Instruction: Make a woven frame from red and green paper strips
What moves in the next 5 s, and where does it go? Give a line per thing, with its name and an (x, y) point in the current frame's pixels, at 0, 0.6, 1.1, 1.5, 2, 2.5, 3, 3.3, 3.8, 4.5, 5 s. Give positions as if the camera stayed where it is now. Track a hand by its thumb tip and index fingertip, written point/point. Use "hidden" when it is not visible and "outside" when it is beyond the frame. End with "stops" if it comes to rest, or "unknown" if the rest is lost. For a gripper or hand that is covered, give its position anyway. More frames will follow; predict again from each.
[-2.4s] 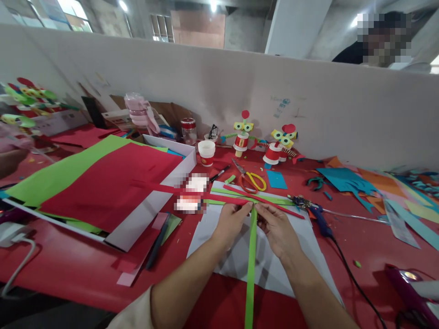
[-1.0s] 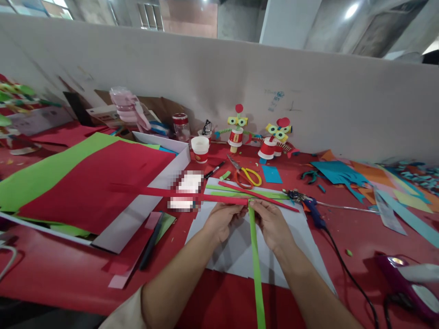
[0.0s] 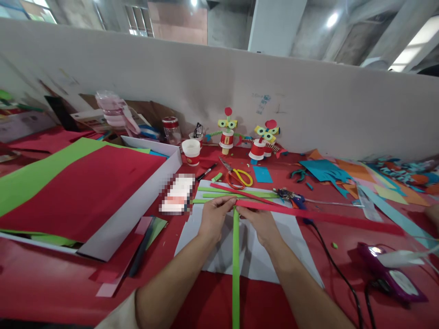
joined red and green paper strips: (237, 206) (239, 204) (230, 196) (237, 200) (238, 202) (239, 201) (240, 201) (239, 203) (238, 199) stops

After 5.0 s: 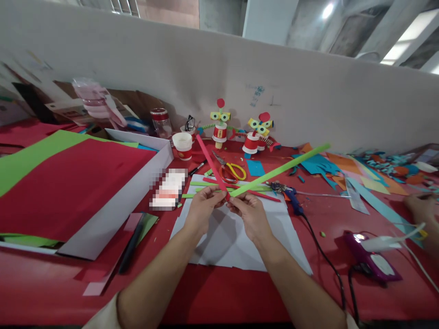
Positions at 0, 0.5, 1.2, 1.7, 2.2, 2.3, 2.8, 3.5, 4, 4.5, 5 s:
left hand: (229, 192)/(224, 190) (229, 195)/(227, 192) (232, 201)/(229, 197) (230, 201)/(227, 197) (231, 198)/(227, 191) (231, 195)/(227, 193) (229, 194)/(228, 193) (231, 193)/(228, 196) (230, 195)/(230, 197) (228, 192)/(228, 196) (229, 191)/(229, 195)
right hand: (230, 197)/(233, 199) (235, 198)/(235, 188) (231, 198)/(231, 196) (231, 198)/(230, 194) (232, 194)/(233, 191) (231, 195)/(234, 191) (231, 195)/(232, 194) (231, 196)/(231, 198) (232, 197)/(231, 198) (229, 195)/(228, 194) (230, 195)/(231, 197)

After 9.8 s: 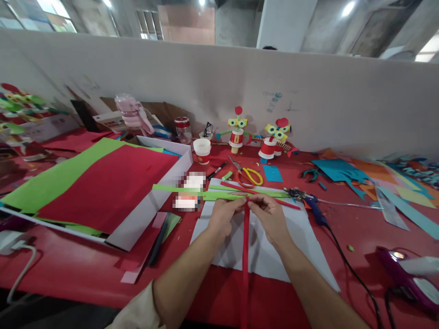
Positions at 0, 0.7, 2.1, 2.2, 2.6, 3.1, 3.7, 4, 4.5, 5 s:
joined red and green paper strips: (246, 198) (250, 199) (261, 200) (260, 197) (251, 198) stops
left hand: (249, 199)/(246, 197) (253, 199)/(253, 200) (254, 206)/(258, 205) (259, 209)/(259, 201) (249, 197)/(246, 202) (249, 197)/(246, 195) (247, 195)/(246, 193) (253, 200)/(251, 200) (250, 199)/(248, 200) (254, 205)/(252, 203)
right hand: (248, 202)/(250, 199) (252, 201)/(256, 196) (262, 198)/(263, 202) (264, 193)/(264, 197) (254, 199)/(254, 201) (254, 200)/(258, 203) (250, 201)/(252, 198) stops

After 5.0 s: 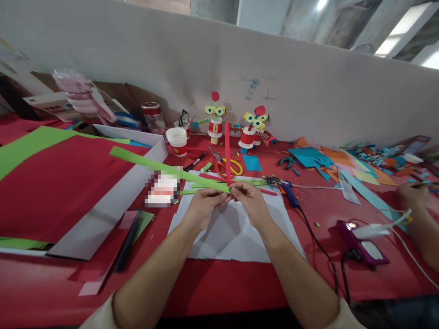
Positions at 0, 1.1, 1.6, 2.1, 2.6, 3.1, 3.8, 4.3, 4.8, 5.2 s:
left hand: (232, 195)/(230, 193) (230, 189)/(231, 190) (230, 189)/(228, 191) (228, 187)/(225, 198) (228, 189)/(224, 197) (226, 186)/(224, 192) (228, 190)/(225, 196) (227, 191)/(222, 198) (229, 190)/(226, 190) (226, 188)/(223, 191)
right hand: (230, 188)/(229, 188) (232, 188)/(231, 191) (233, 186)/(230, 191) (227, 191)/(229, 198) (229, 189)/(229, 192) (232, 190)/(234, 192) (232, 190)/(232, 192) (228, 191)/(229, 194) (230, 190)/(230, 191) (228, 190)/(226, 189)

